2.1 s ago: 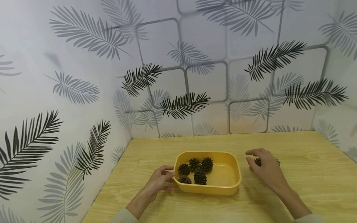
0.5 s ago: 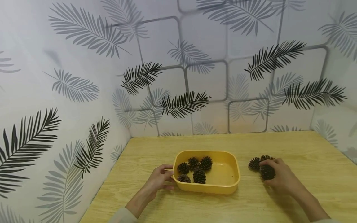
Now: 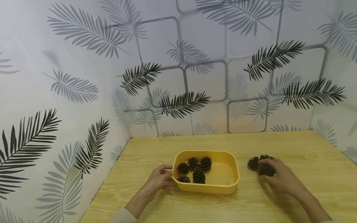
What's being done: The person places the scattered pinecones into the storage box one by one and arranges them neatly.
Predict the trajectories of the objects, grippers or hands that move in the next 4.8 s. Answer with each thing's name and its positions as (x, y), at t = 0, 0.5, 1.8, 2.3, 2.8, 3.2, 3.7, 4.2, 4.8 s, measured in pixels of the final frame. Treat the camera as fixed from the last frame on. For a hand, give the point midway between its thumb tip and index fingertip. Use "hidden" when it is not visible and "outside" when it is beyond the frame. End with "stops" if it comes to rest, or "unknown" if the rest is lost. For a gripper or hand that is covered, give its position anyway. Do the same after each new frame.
round brown pinecone: (266, 170) (265, 166) (251, 161) (244, 161) (238, 161) (234, 161) (225, 165) (218, 168) (215, 175)
right hand: (254, 166) (253, 161) (244, 154) (239, 152) (234, 153) (230, 154) (222, 157) (214, 161) (209, 166)

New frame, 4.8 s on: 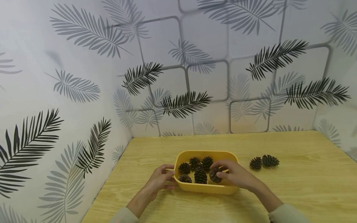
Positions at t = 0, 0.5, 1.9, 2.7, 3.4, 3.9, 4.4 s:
right hand: (211, 166) (211, 171) (218, 157) (231, 149) (244, 146) (248, 148) (251, 149)

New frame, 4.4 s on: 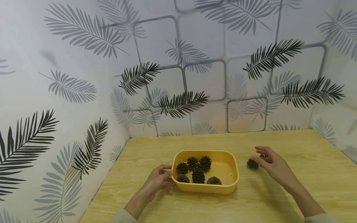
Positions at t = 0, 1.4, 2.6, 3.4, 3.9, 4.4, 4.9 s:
small dark pinecone: (252, 163) (246, 164) (249, 164) (248, 161) (248, 158) (245, 155) (240, 153)
right hand: (248, 148) (244, 157) (241, 159) (240, 156) (240, 153) (237, 150) (233, 148)

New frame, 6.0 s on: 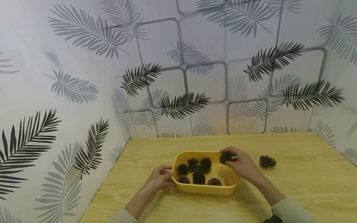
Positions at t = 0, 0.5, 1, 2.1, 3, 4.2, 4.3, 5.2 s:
small dark pinecone: (226, 158) (222, 159) (221, 163) stops
right hand: (220, 153) (216, 155) (215, 160) (220, 155) (223, 150) (249, 141) (251, 141) (267, 144)

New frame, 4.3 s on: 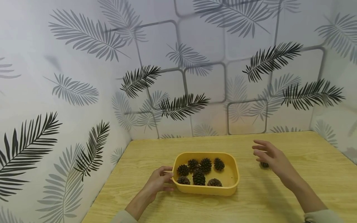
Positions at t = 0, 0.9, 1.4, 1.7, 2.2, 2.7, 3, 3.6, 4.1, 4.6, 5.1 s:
large dark pinecone: (266, 164) (266, 164) (266, 164) (266, 164) (266, 164) (266, 164) (267, 161) (266, 161) (261, 157) (256, 155) (250, 155)
right hand: (250, 142) (267, 144) (269, 146) (272, 148) (270, 150) (266, 151) (263, 153) (260, 154) (254, 151) (250, 148) (246, 146)

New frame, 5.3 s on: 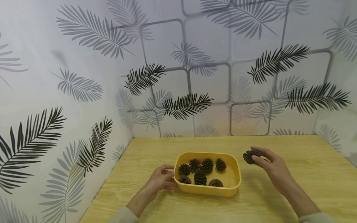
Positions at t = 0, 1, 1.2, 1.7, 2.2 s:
large dark pinecone: (252, 157) (232, 167) (230, 169) (229, 172) (228, 176)
right hand: (246, 148) (227, 160) (224, 161) (222, 166) (221, 171)

